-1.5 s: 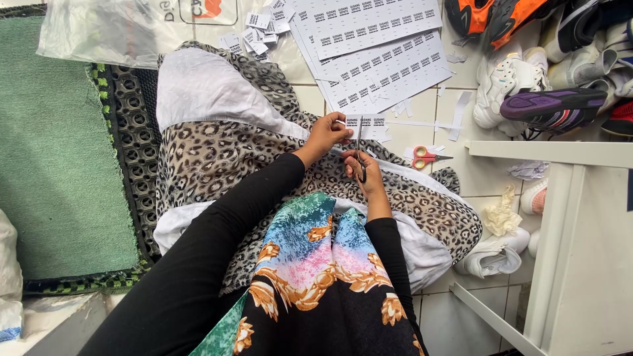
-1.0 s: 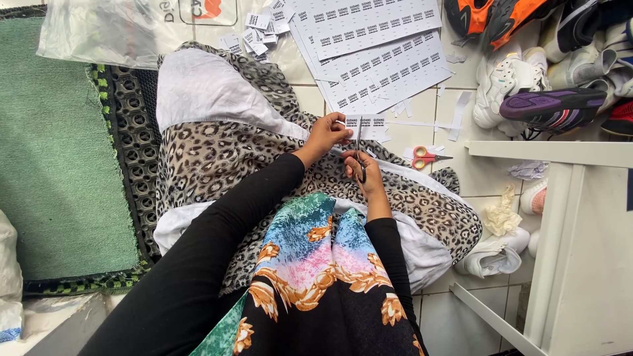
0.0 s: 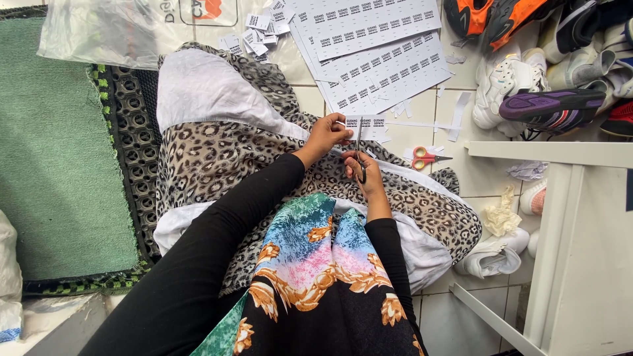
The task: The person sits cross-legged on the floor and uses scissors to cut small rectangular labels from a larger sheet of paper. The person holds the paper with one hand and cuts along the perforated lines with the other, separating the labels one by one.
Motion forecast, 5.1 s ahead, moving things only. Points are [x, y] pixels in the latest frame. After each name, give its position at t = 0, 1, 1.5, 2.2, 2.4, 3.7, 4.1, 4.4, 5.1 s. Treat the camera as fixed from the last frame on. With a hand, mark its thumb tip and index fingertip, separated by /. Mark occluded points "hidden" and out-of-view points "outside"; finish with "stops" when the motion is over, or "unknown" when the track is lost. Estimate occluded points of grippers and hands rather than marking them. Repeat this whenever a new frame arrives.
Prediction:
single cut paper label: hidden hidden hidden hidden hidden [342, 110] outside stops
left hand: [352, 132]/[349, 124] [352, 132]/[348, 133] [352, 131]/[347, 133] [352, 135]/[349, 136] [353, 138]/[351, 138] [345, 120]/[343, 125] [268, 30]/[239, 35] [339, 105]/[335, 83] [346, 142]/[348, 127]

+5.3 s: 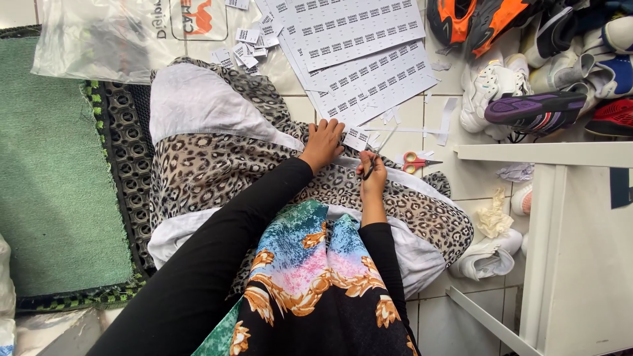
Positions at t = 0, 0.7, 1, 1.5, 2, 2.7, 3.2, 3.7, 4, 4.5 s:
black-handled scissors: [376, 157] [376, 158] [386, 159] [373, 155] [351, 164] stops
short strip of paper labels: [356, 138] [358, 138] [361, 141] [347, 141] [337, 126] [338, 130] stops
left hand: [341, 149]/[341, 131] [345, 149]/[352, 126] [347, 153]/[359, 126] [345, 144]/[343, 137] [340, 135]/[336, 128] [343, 140]/[340, 129] [346, 141]/[341, 130] stops
right hand: [362, 150]/[364, 153] [363, 150]/[366, 152] [369, 151]/[378, 149] [355, 153]/[366, 147] [338, 165]/[339, 160] stops

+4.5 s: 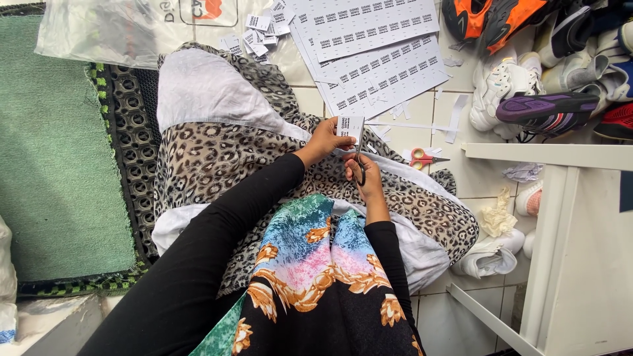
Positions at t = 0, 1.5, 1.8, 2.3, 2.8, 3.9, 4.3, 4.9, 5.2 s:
black-handled scissors: [358, 158] [363, 157] [372, 153] [385, 154] [363, 156] [354, 158] stops
short strip of paper labels: [349, 129] [355, 140] [348, 130] [358, 146] [347, 120] [357, 128] stops
left hand: [356, 140]/[351, 127] [356, 153]/[356, 140] [348, 130]/[349, 126] [355, 143]/[355, 142] [342, 119]/[344, 116] [352, 127]/[349, 126] stops
right hand: [348, 158]/[346, 156] [350, 154]/[352, 159] [359, 152]/[357, 150] [365, 150]/[375, 144] [345, 156]/[350, 153] [344, 159]/[341, 153] stops

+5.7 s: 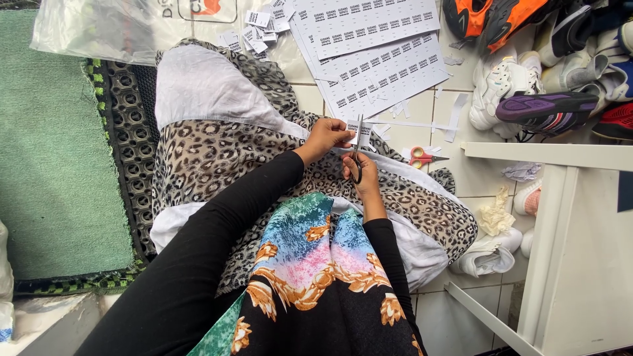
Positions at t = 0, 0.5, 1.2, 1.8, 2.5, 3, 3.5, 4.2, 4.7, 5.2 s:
black-handled scissors: [356, 155] [356, 155] [381, 151] [381, 150] [381, 148] [386, 149] [393, 146] [387, 144] stops
sheet with three rows of printed labels: [369, 18] [369, 18] [369, 18] [369, 18] [369, 18] [369, 18] [369, 18] [369, 18] [373, 8] outside
left hand: [353, 134]/[352, 132] [355, 139]/[352, 137] [351, 145]/[350, 144] [351, 118]/[349, 115] [300, 53]/[282, 17] [372, 117]/[369, 84] [362, 89]/[366, 62] [340, 33]/outside [325, 42]/outside [329, 15]/[326, 7]
right hand: [344, 155]/[344, 154] [346, 152]/[345, 156] [371, 147]/[368, 147] [369, 146]/[369, 147] [368, 146]/[371, 146] [372, 142]/[373, 144] [383, 138]/[382, 140] [376, 139]/[376, 138] stops

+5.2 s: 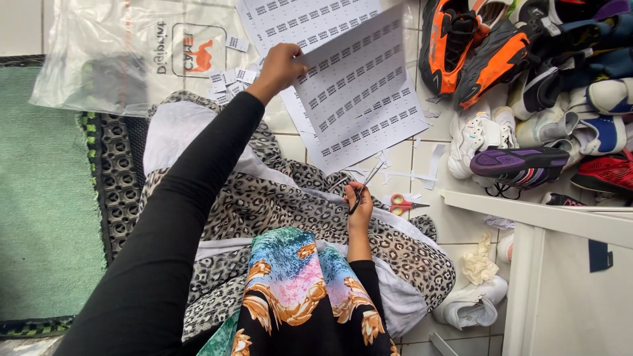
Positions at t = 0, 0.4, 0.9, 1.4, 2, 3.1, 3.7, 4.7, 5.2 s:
black-handled scissors: [361, 190] [368, 193] [393, 227] [396, 236] [403, 232] [364, 216] [363, 211] [359, 212] [358, 211]
sheet with three rows of printed labels: [348, 25] [371, 115] [389, 159] [398, 173] [401, 150] [320, 129] [326, 138] stops
left hand: [305, 72]/[303, 66] [310, 145]/[304, 139] [321, 174]/[319, 173] [318, 153]/[311, 125] [335, 163]/[344, 166] [289, 168]/[291, 157] [294, 171]/[298, 161] stops
right hand: [348, 186]/[351, 184] [359, 188]/[363, 181] [378, 217]/[392, 211] [379, 227]/[396, 223] [388, 221]/[408, 216] [353, 211]/[355, 206] [346, 211]/[355, 203] [343, 209]/[351, 204] [341, 210]/[350, 203]

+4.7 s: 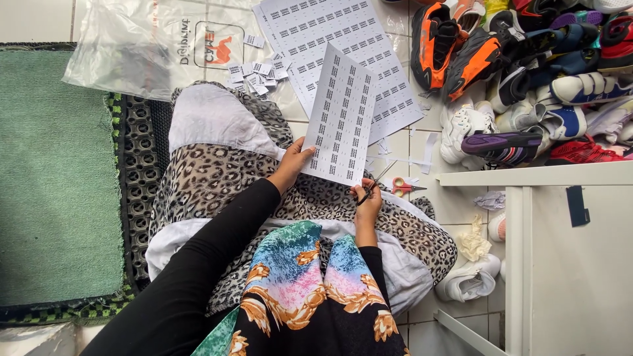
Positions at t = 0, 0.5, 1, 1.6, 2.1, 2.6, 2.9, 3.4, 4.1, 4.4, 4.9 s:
black-handled scissors: [372, 187] [371, 185] [374, 181] [366, 170] [345, 192] [338, 186] stops
sheet with three rows of printed labels: [340, 116] [342, 116] [342, 112] [333, 113] stops
left hand: [314, 148]/[317, 139] [315, 146]/[318, 139] [315, 142]/[315, 136] [327, 156]/[321, 156] [328, 156]/[322, 154] [332, 159]/[326, 156] [336, 161]/[328, 155] [335, 165]/[330, 167] stops
right hand: [357, 185]/[364, 180] [355, 185]/[364, 179] [358, 180]/[367, 173] [350, 170]/[357, 165] [333, 190]/[334, 189] [329, 185]/[326, 180] [328, 183]/[325, 182] [330, 180]/[327, 180] stops

